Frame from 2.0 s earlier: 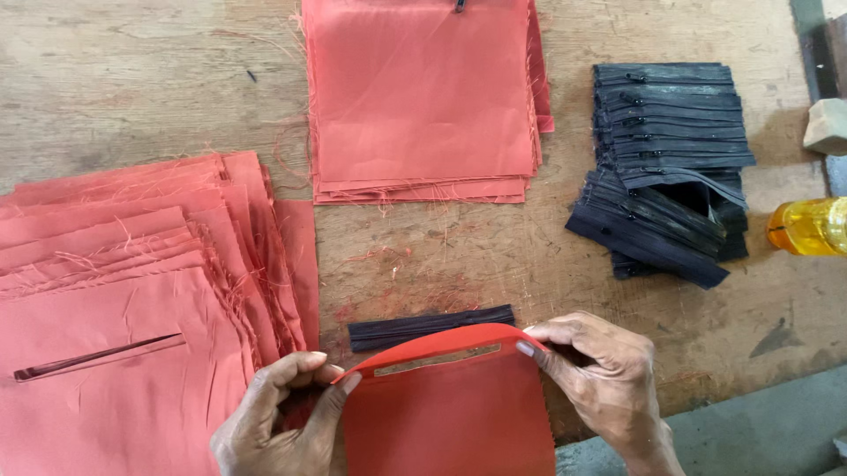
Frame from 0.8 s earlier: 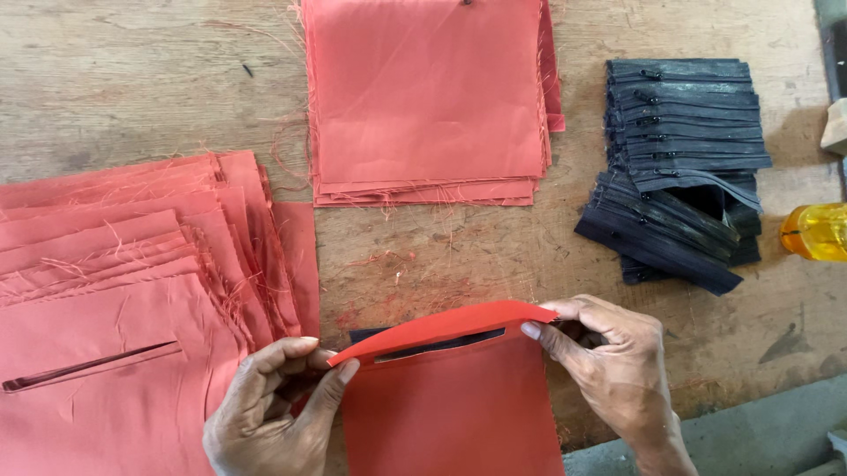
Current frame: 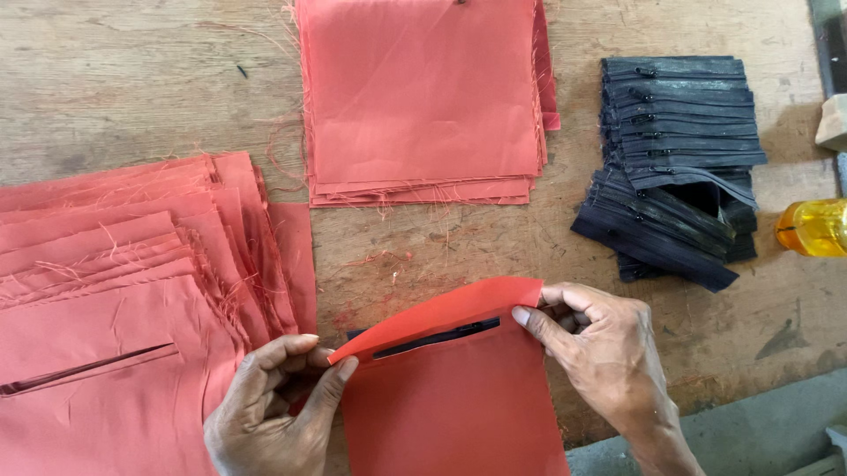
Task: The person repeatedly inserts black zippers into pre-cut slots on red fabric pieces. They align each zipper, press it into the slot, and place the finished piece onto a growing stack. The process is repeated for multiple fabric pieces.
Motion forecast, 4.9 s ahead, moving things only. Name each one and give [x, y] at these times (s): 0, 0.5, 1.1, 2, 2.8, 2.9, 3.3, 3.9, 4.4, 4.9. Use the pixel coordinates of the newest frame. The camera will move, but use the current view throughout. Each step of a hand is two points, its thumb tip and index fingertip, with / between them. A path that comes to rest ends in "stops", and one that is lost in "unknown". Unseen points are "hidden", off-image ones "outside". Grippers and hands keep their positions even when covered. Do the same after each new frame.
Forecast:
black zipper: [434, 340] [434, 340] [430, 335] [419, 340] [416, 339] [416, 339] [419, 343] [427, 347] [433, 343] [434, 348]
left hand: [346, 365]/[310, 337] [350, 349]/[334, 339] [364, 348]/[316, 302] [355, 347]/[308, 294] [359, 342]/[323, 309] [360, 341]/[327, 308] [354, 363]/[373, 335] [400, 371]/[409, 335] [437, 368]/[466, 326] [370, 361]/[370, 347]
right hand: [520, 312]/[525, 301] [514, 307]/[533, 307] [525, 305]/[552, 294] [457, 341]/[451, 322] [458, 340]/[454, 323] [458, 339]/[455, 324] [457, 343]/[448, 328] [473, 349]/[456, 330] [490, 342]/[473, 318] [507, 337]/[497, 316]

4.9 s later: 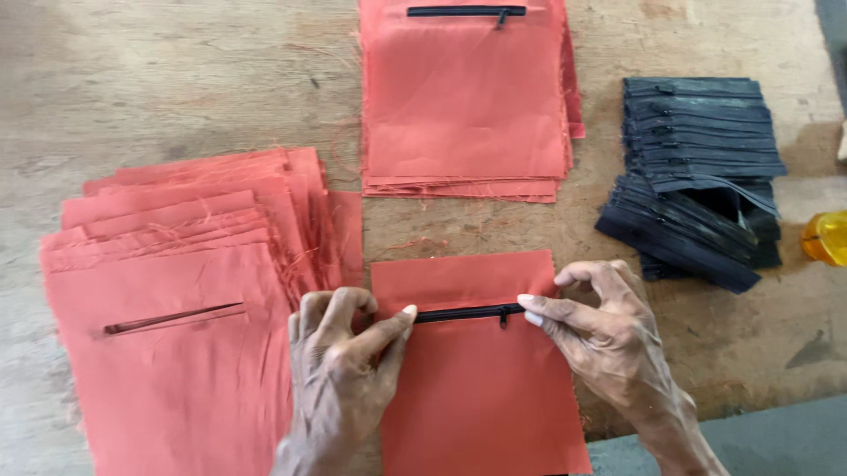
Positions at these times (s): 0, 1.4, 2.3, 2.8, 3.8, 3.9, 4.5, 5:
red fabric piece with slot: [476, 364] [476, 364] [497, 374] [497, 374] [531, 389] [552, 382] [527, 332] [485, 95]
black zipper: [468, 312] [465, 317] [481, 330] [482, 331] [528, 355] [534, 342] [527, 292] [486, 36]
left hand: [409, 327]/[410, 313] [377, 361]/[413, 314] [469, 329]/[472, 299] [481, 342]/[475, 274] [520, 377]/[519, 352] [500, 369]/[504, 348] [441, 295]/[426, 285] [376, 238]/[356, 198]
right hand: [533, 318]/[525, 295] [525, 324]/[519, 300] [565, 319]/[581, 283] [564, 307]/[576, 282] [555, 352]/[550, 335] [590, 335]/[583, 312] [620, 293]/[620, 276] [566, 38]/[567, 12]

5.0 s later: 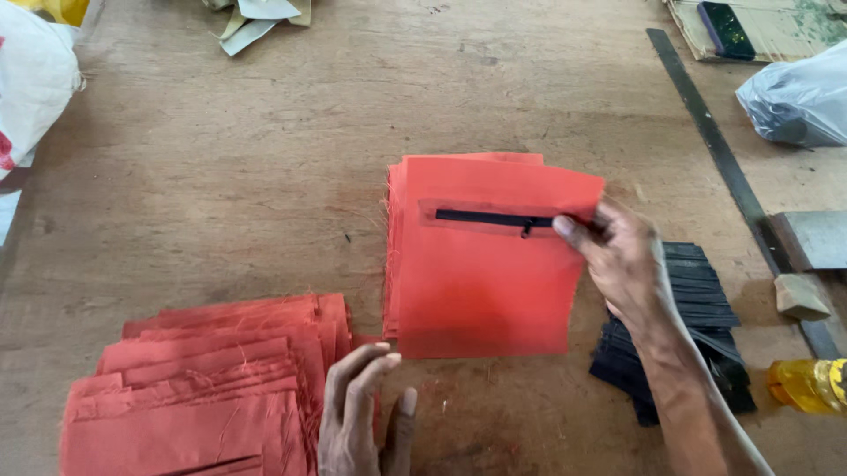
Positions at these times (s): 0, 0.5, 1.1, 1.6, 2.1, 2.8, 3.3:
red fabric piece with slot: [492, 259] [480, 238] stops
black zipper: [494, 218] [474, 193] stops
black zipper: [641, 383] [641, 383] [650, 386] [648, 390] [611, 451] [628, 464] [576, 443]
left hand: [403, 389]/[389, 354] [413, 391]/[407, 370] [573, 466]/[582, 444] [656, 367]/[695, 339] [662, 409]/[685, 371] [663, 408]/[665, 366] [649, 429]/[645, 414]
right hand: [556, 226]/[555, 206] [551, 196]/[559, 169] [713, 411]/[714, 383] [693, 423]/[700, 399] outside outside/[672, 475] [655, 463]/[614, 429]

